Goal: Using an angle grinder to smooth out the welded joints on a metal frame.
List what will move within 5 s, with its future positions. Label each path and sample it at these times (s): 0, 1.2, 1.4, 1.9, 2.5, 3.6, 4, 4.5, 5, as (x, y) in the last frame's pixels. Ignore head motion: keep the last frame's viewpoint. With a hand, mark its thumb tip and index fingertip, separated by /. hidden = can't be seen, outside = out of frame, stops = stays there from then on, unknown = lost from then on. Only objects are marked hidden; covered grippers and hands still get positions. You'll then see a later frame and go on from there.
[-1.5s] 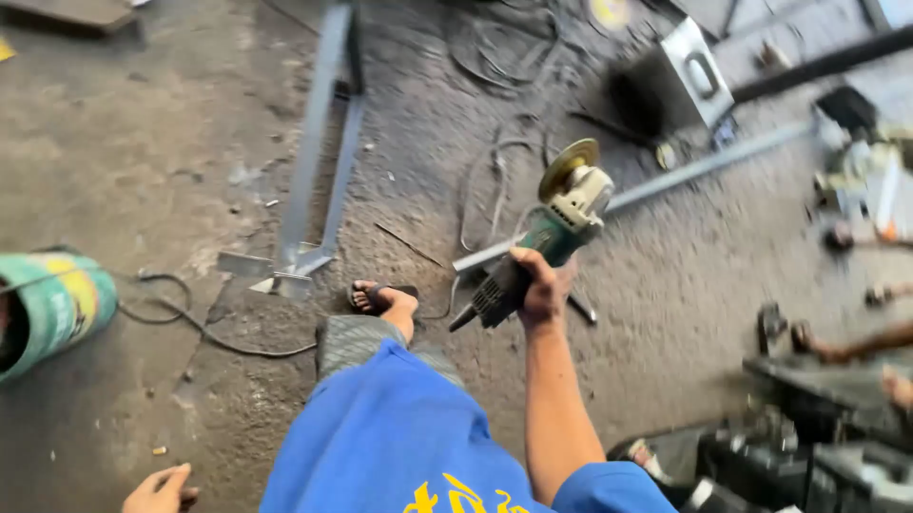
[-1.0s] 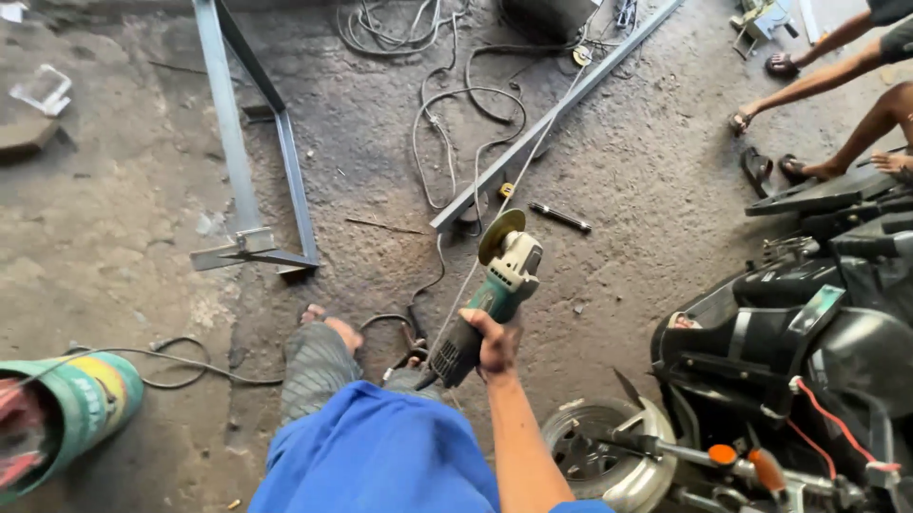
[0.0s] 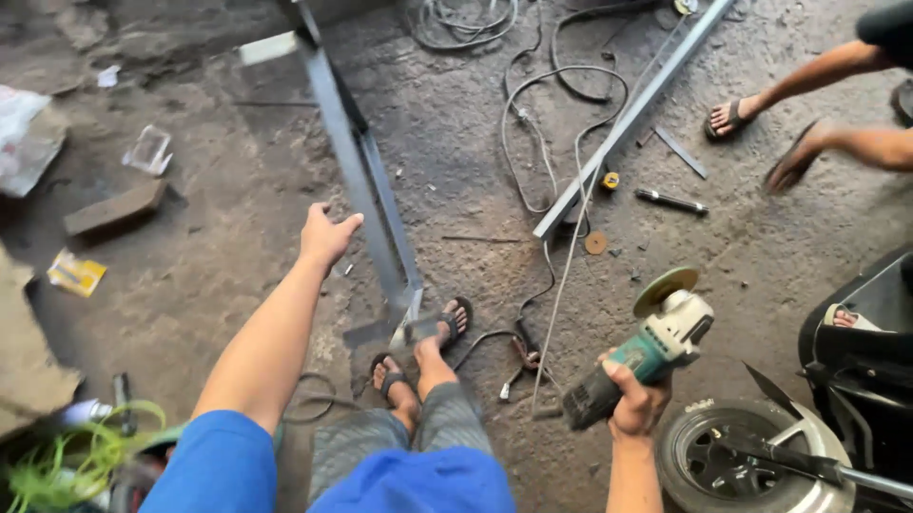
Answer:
teal angle grinder with yellow disc: (638, 356) (617, 300) (631, 222) (600, 25) outside outside outside outside outside
welded grey metal frame: (354, 168) (268, 44) (291, 61) (274, 58) (279, 54) (278, 89) (276, 90) (276, 79) (274, 70)
left hand: (359, 217)/(329, 209) (332, 53)/(323, 72) (343, 44)/(330, 81) (300, 31)/(305, 62) (381, 33)/(332, 33) (345, 90)/(342, 70) (346, 92)/(341, 72) (338, 77)/(334, 61) (334, 66)/(331, 51)
right hand: (613, 362)/(633, 343) (537, 302)/(493, 321) (567, 218)/(568, 234) (574, 39)/(601, 32) outside outside outside outside outside

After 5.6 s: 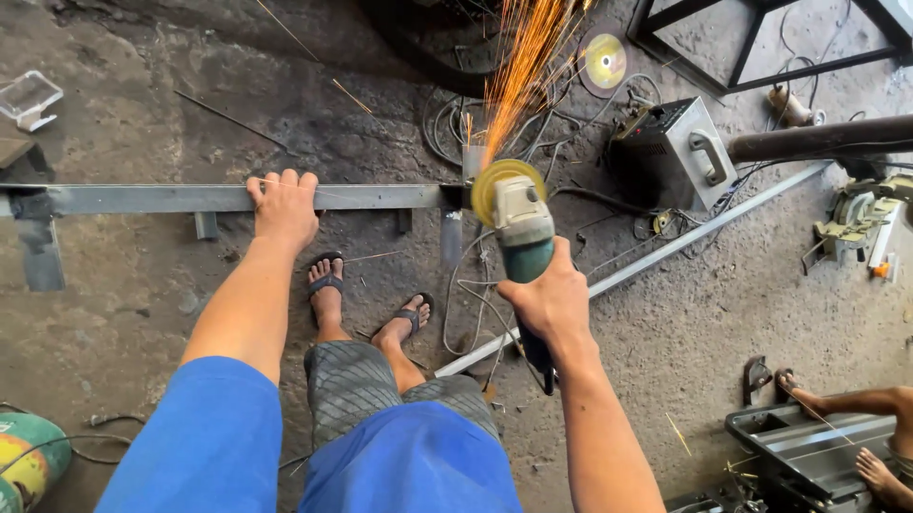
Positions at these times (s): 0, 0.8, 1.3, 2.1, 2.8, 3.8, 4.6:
teal angle grinder with yellow disc: (526, 261) (514, 257) (501, 253) (505, 241) (503, 239) (500, 232) (498, 233)
right hand: (504, 285)/(543, 246) (486, 276)/(535, 248) (476, 272)/(521, 248) (478, 261)/(527, 238) (477, 258)/(524, 234) (475, 250)/(524, 228) (476, 250)/(524, 227)

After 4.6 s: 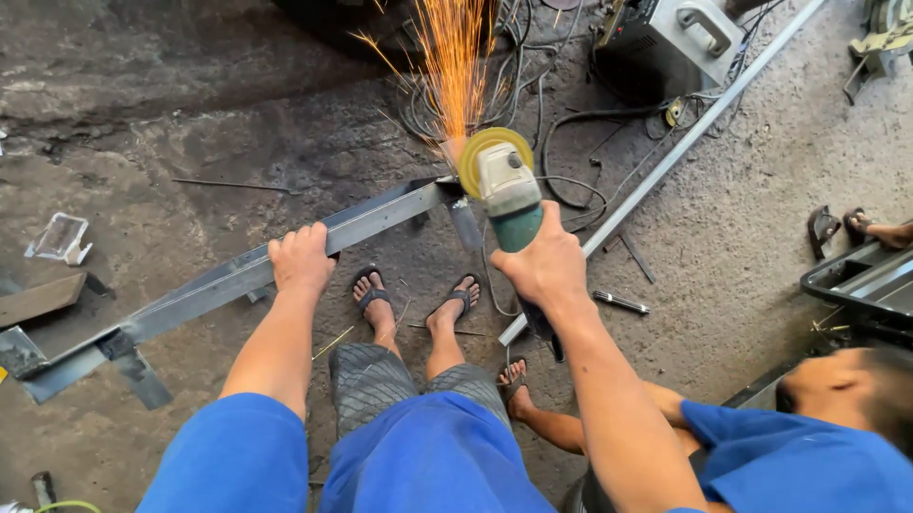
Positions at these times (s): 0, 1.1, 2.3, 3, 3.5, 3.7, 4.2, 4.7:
teal angle grinder with yellow disc: (515, 228) (523, 230) (521, 227) (534, 261) (569, 276) (567, 254) (558, 249) (550, 242)
welded grey metal frame: (258, 266) (259, 265) (261, 267) (261, 271) (277, 257) (290, 266) (288, 291) (283, 298)
left hand: (330, 263)/(320, 239) (327, 266)/(319, 241) (329, 262)/(320, 239) (325, 260)/(317, 236) (335, 246)/(321, 219) (344, 258)/(331, 234) (342, 286)/(328, 261) (346, 289)/(333, 266)
right hand: (501, 254)/(537, 212) (507, 258)/(543, 217) (502, 253)/(541, 213) (511, 286)/(543, 251) (557, 295)/(569, 265) (560, 276)/(559, 258) (557, 271)/(549, 256) (549, 267)/(540, 253)

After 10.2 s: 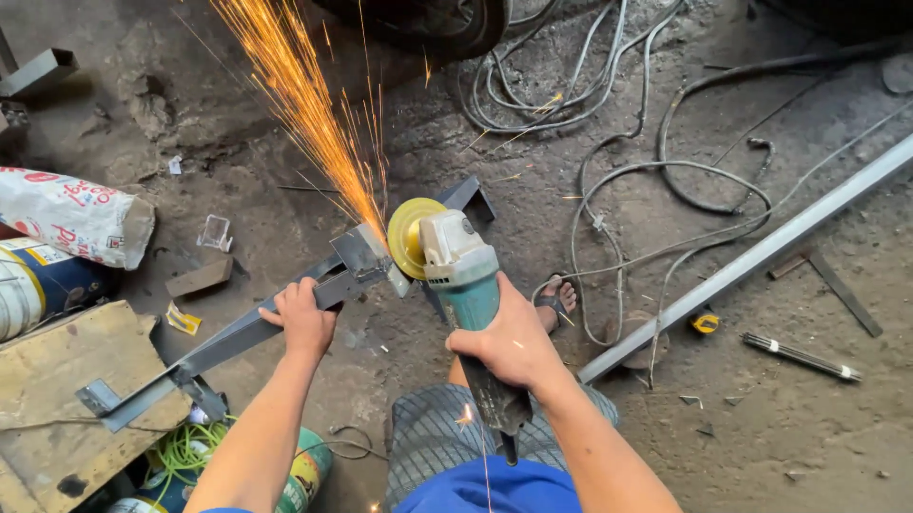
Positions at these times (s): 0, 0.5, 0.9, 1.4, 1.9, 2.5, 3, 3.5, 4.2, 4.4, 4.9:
right hand: (441, 341)/(474, 290) (437, 344)/(474, 293) (440, 349)/(472, 295) (437, 348)/(477, 291) (443, 353)/(485, 291) (451, 349)/(491, 288) stops

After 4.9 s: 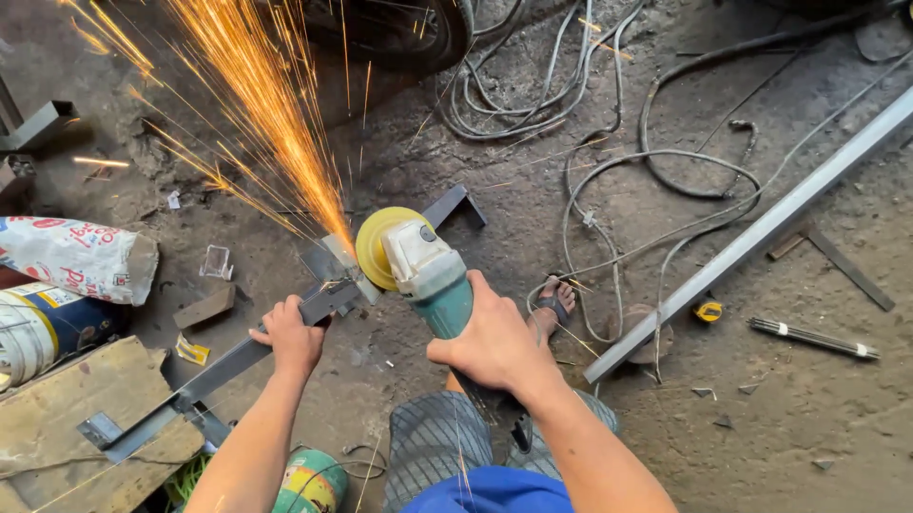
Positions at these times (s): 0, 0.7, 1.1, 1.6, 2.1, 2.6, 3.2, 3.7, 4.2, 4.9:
teal angle grinder with yellow disc: (445, 309) (444, 308) (444, 306) (441, 306) (474, 327) (456, 303) (457, 305) (455, 309) (500, 298) (478, 285)
left hand: (316, 331)/(304, 308) (315, 333)/(305, 308) (315, 334)/(306, 309) (314, 334)/(306, 308) (332, 327)/(313, 307) (333, 324)/(316, 312) (327, 325)/(310, 312) (319, 330)/(306, 310) stops
right hand: (421, 349)/(466, 289) (423, 347)/(464, 286) (419, 346)/(463, 286) (418, 347)/(461, 285) (461, 362)/(468, 333) (447, 336)/(458, 318) (443, 344)/(456, 312) (441, 349)/(452, 310) (486, 328)/(500, 301) (465, 309)/(479, 293)

